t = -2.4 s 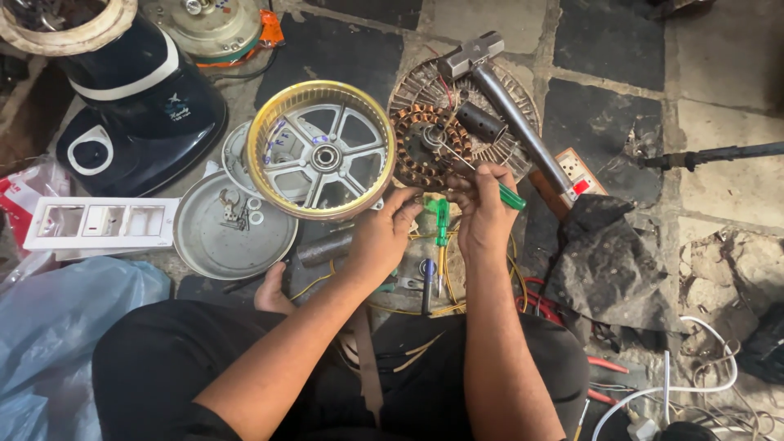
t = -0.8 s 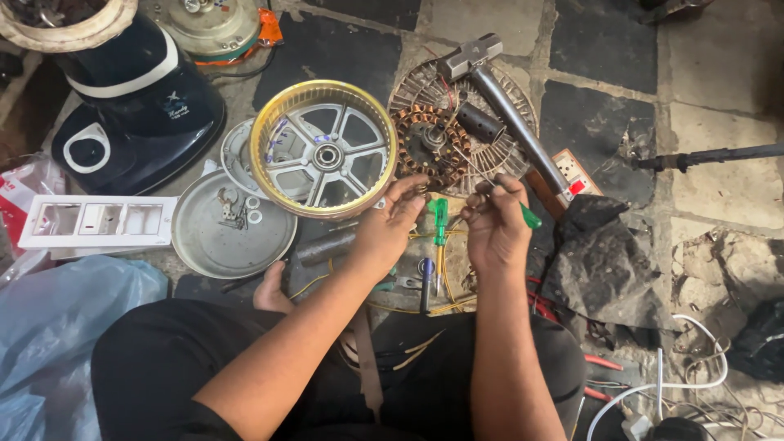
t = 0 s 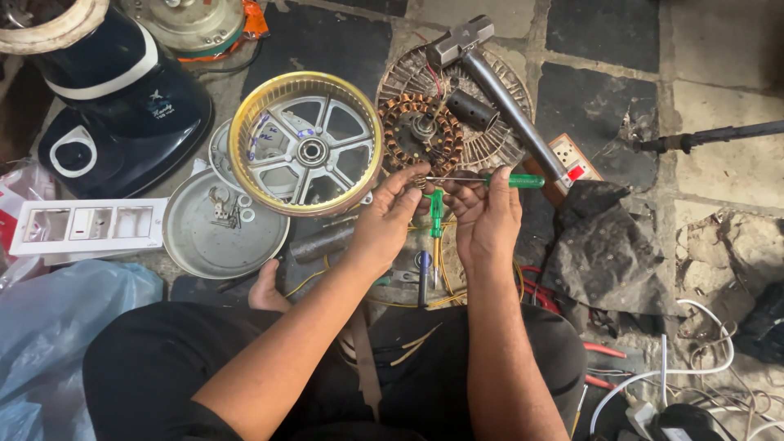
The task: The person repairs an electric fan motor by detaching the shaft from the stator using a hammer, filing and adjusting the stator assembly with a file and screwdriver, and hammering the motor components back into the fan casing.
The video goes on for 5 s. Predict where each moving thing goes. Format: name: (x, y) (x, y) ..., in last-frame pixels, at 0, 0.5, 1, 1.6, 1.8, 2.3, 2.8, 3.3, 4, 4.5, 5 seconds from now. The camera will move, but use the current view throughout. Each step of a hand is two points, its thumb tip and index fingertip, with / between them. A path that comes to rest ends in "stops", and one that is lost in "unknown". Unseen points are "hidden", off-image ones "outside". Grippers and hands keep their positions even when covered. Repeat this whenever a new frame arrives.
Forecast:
green-handled screwdriver: (486, 180) (486, 180) (480, 179) (486, 181) (486, 180) (486, 179) (488, 170) (473, 161) (480, 170) (477, 178) (476, 167)
left hand: (420, 194)/(428, 169) (419, 193)/(427, 170) (421, 194)/(428, 174) (416, 190)/(425, 173) (420, 194)/(430, 177) (423, 198)/(433, 184) (418, 198)/(427, 188) (414, 203)/(426, 195) stops
right hand: (508, 172)/(485, 170) (506, 172)/(484, 168) (504, 172)/(480, 173) (507, 172)/(489, 181) (504, 170)/(489, 181) (507, 169)/(489, 181) (506, 163)/(490, 165) (478, 157)/(476, 152) (477, 173)/(481, 160) (495, 174)/(494, 163) (480, 173)/(495, 170)

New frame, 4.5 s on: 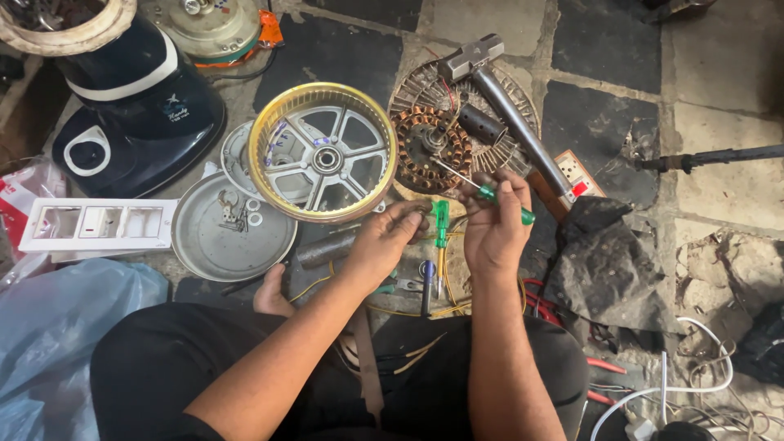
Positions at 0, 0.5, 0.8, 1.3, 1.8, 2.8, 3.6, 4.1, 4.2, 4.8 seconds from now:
green-handled screwdriver: (483, 191) (481, 181) (476, 184) (480, 182) (516, 187) (499, 267) (506, 275) (496, 278) (495, 279) (516, 276)
left hand: (418, 217)/(429, 208) (418, 217)/(427, 209) (418, 218)/(429, 211) (415, 218)/(426, 212) (436, 212)/(445, 199) (424, 233)/(438, 208) (416, 233)/(432, 218) (424, 244)/(434, 220) (425, 245)/(436, 223) (418, 240)/(433, 229)
right hand: (501, 189)/(500, 178) (485, 187)/(500, 185) (476, 187)/(491, 186) (483, 192)/(497, 192) (527, 193)/(528, 192) (535, 277)/(527, 271) (546, 287)/(531, 275) (524, 284)/(522, 276) (525, 286)/(523, 276) (550, 283)/(541, 274)

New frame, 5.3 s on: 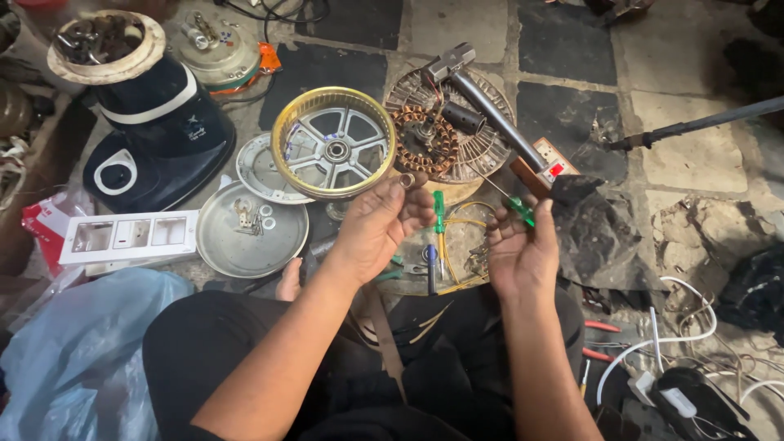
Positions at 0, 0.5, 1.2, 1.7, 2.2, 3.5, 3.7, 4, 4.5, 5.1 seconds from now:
green-handled screwdriver: (516, 203) (482, 171) (477, 244) (467, 243) (462, 244) (458, 250) (477, 244) (501, 212) (489, 205) (483, 213)
small metal ring: (407, 180) (412, 204) (417, 198) (415, 205) (412, 202) (416, 198) (416, 196) (416, 197) hidden hidden
left hand: (398, 187)/(423, 182) (404, 208)/(417, 208) (410, 209)/(421, 194) (416, 215)/(426, 196) (409, 210)/(415, 191) (419, 211)/(416, 188) (418, 211)/(414, 183) (412, 215)/(414, 182) (406, 224)/(413, 190) (407, 232)/(417, 198)
right hand: (546, 205)/(528, 201) (496, 176)/(492, 165) (478, 254)/(482, 232) (469, 252)/(469, 233) (467, 253)/(464, 234) (466, 257)/(462, 239) (480, 252)/(480, 235) (505, 219)/(500, 200) (499, 211)/(487, 193) (493, 216)/(484, 202)

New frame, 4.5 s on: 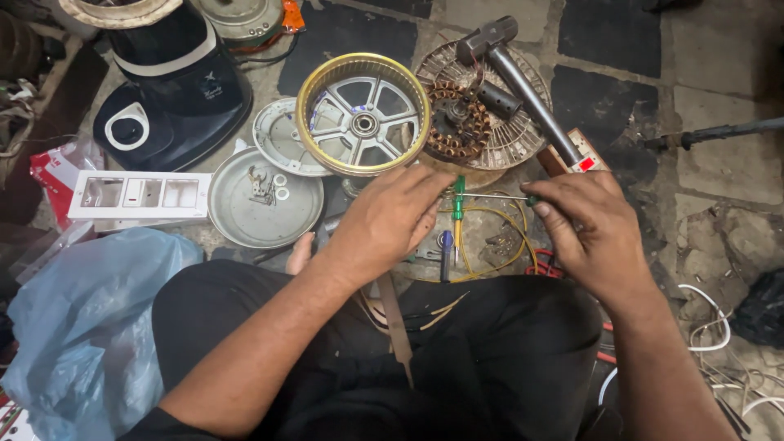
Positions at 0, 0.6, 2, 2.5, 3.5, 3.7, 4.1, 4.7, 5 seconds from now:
green-handled screwdriver: (530, 200) (522, 207) (510, 147) (507, 145) (514, 172) (511, 178) (513, 175) (502, 183) (509, 175)
small metal ring: hidden hidden hidden hidden hidden hidden (467, 162) (459, 149) (461, 146)
left hand: (436, 211)/(449, 174) (436, 220)/(451, 184) (418, 226)/(424, 211) (420, 226)/(425, 209) (439, 195)/(447, 182) (440, 195)/(450, 183) (460, 167)/(473, 156) (456, 159)/(463, 136) (457, 154)/(465, 133)
right hand: (540, 207)/(531, 186) (533, 212)/(524, 195) (506, 153)/(513, 140) (502, 153)/(507, 137) (507, 178)/(518, 164) (511, 186)/(515, 174) (512, 179)/(512, 169) (500, 180)/(503, 181) (509, 176)/(510, 173)

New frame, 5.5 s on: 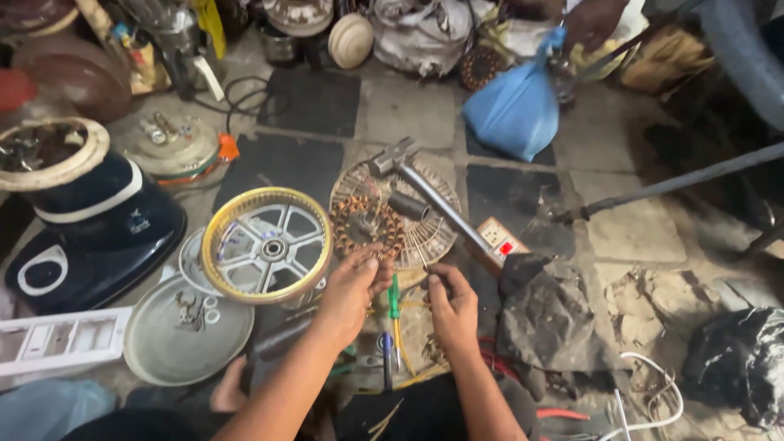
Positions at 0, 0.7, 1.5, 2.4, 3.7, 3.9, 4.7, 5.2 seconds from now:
green-handled screwdriver: (432, 272) (436, 267) (420, 277) (422, 286) (409, 249) (390, 245) (386, 253) (375, 251)
left hand: (374, 262)/(381, 248) (379, 263)/(386, 247) (372, 262)/(382, 247) (370, 274)/(385, 262) (349, 304)/(361, 295) stops
right hand: (432, 277)/(427, 270) (437, 269)/(430, 264) (418, 279)/(421, 278) (413, 287)/(415, 278) (409, 256)/(402, 239) (391, 255)/(387, 237) (382, 259)/(382, 239) (374, 256)/(376, 240)

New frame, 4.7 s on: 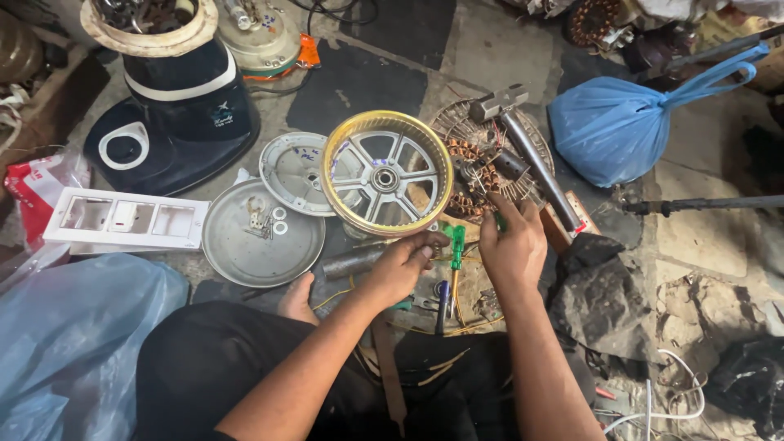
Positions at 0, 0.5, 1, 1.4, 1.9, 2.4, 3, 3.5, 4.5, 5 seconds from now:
green-handled screwdriver: (494, 209) (482, 204) (506, 240) (510, 285) (514, 262) (517, 214) (490, 190) (481, 197) hidden hidden
left hand: (431, 250)/(447, 245) (431, 247)/(446, 241) (478, 248)/(485, 232) (499, 279)/(507, 228) (492, 273)/(499, 214) (449, 204)/(464, 161) (449, 209)/(462, 164) (452, 224)/(461, 167) (436, 220)/(452, 170) (448, 230)/(455, 187)
right hand: (488, 215)/(493, 194) (481, 209)/(485, 193) (510, 253)/(510, 240) (512, 290)/(511, 277) (505, 267)/(516, 254) (501, 208)/(505, 195) (495, 203)/(492, 169) (487, 212)/(491, 173) (489, 219)/(486, 179) (544, 218)/(540, 215)

